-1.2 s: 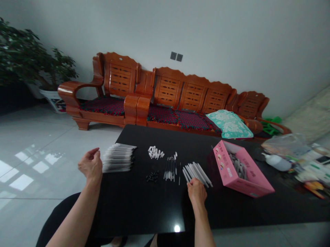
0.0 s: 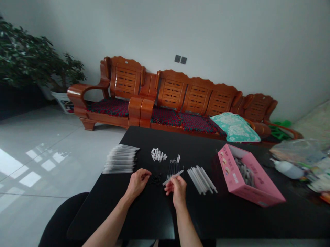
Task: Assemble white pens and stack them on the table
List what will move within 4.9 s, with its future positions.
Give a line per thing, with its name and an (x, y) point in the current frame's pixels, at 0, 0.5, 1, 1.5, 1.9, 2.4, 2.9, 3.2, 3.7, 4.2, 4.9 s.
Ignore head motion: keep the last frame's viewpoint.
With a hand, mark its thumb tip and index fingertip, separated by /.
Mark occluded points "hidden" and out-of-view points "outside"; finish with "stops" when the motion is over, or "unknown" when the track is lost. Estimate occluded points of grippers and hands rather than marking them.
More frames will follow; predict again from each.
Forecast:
white pen barrel: (173, 178) (173, 178) (174, 179) (176, 182) (197, 182) (198, 183) (179, 174) (177, 167) (179, 166) (180, 167) (177, 170)
thin ink refill: hidden hidden hidden hidden hidden (175, 173) (157, 169) (159, 168) (160, 168) stops
left hand: (148, 176)/(151, 175) (148, 180)/(151, 178) (147, 175)/(150, 173) (153, 170)/(157, 168) (183, 181)/(183, 179) (184, 182)/(183, 183) (152, 170)/(152, 168) (150, 169)/(151, 169) (149, 169)/(151, 169) (150, 170)/(151, 169) (151, 167)/(153, 167)
right hand: (171, 177)/(171, 179) (171, 177)/(171, 179) (172, 178)/(172, 179) (178, 181)/(176, 181) (197, 181)/(196, 181) (198, 182)/(196, 182) (178, 173)/(179, 174) (176, 166)/(177, 166) (178, 166)/(178, 166) (178, 166)/(179, 167) (175, 168)/(176, 168)

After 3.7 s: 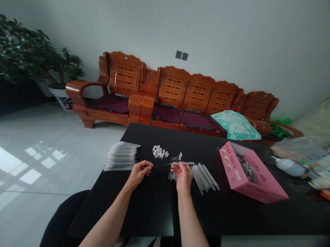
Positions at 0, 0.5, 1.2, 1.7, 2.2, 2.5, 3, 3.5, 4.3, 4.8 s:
white pen barrel: (183, 163) (183, 164) (180, 167) (180, 167) (174, 169) (175, 172) (172, 168) stops
small black pen tip: hidden hidden hidden hidden hidden hidden (155, 161) (157, 166) stops
left hand: (152, 166)/(153, 166) (152, 167)/(153, 166) (153, 164)/(155, 164) (156, 165)/(158, 165) (155, 163)/(158, 154) (145, 174)/(147, 172) (153, 163)/(155, 160) (154, 165)/(155, 163) (156, 167)/(156, 165) (157, 168)/(157, 167)
right hand: (180, 163)/(181, 163) (181, 163)/(181, 164) (177, 166)/(179, 165) (178, 167)/(179, 167) (173, 169)/(173, 168) (174, 172)/(174, 171) (171, 169)/(171, 167) (170, 168)/(170, 166) stops

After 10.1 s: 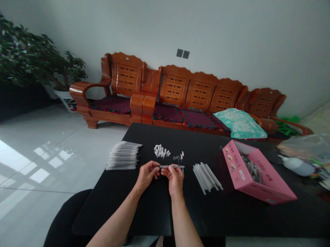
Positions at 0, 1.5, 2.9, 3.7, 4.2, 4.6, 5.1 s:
white pen barrel: (172, 167) (172, 166) (172, 168) (170, 168) (168, 169) (163, 167) (161, 169)
small black pen tip: (159, 167) (159, 167) (159, 168) (166, 183) (164, 184) hidden hidden
small white pen cap: hidden hidden hidden hidden (156, 150) (152, 157) (150, 158)
left hand: (161, 167)/(160, 167) (159, 165)/(158, 170) (160, 168)/(160, 169) (155, 154)/(157, 151) (157, 156)/(159, 151) (154, 158)/(154, 155) (151, 156)/(152, 155)
right hand: (170, 166)/(171, 166) (170, 166)/(171, 166) (170, 166)/(172, 166) (171, 167)/(168, 166) (170, 167)/(166, 166) (165, 170)/(161, 166) (161, 173)/(159, 165)

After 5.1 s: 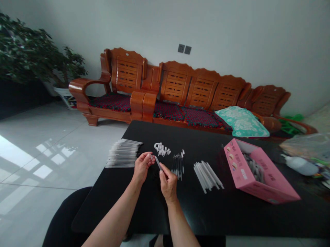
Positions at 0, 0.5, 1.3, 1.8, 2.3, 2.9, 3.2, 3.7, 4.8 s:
white pen barrel: (161, 167) (159, 169) (162, 168) (155, 167) (113, 161) (117, 166) (117, 167) (118, 175) (118, 175)
small white pen cap: (150, 156) (152, 157) (156, 158) hidden hidden hidden hidden hidden hidden
white pen barrel: hidden hidden hidden hidden (200, 180) (200, 176) (200, 176) (194, 174) (193, 173)
left hand: (150, 154)/(152, 153) (152, 155)/(153, 153) (156, 155)/(157, 155) (149, 161)/(149, 160) (110, 154)/(109, 153) (110, 157)/(108, 156) (110, 156)/(108, 155) (109, 157)/(107, 155) (171, 168)/(170, 166)
right hand: (161, 172)/(159, 164) (160, 173)/(158, 166) (163, 171)/(160, 164) (163, 171)/(160, 169) (178, 175)/(177, 169) (201, 179)/(201, 179) (201, 180)/(201, 182) (194, 174)/(192, 176) (191, 173)/(191, 173)

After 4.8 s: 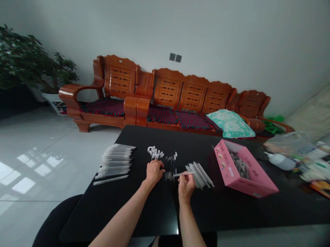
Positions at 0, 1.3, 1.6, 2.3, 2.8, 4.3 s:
white pen barrel: (184, 174) (181, 161) (179, 162) (167, 167) (174, 170) (168, 165)
left hand: (164, 171)/(163, 168) (151, 171)/(152, 171) (152, 172)/(153, 172) (153, 163)/(156, 157) (147, 165)/(148, 162) (155, 169)/(154, 167)
right hand: (182, 174)/(182, 174) (180, 160)/(180, 161) (178, 162)/(178, 162) (164, 167)/(165, 167) (174, 169)/(173, 169) (167, 166)/(167, 166)

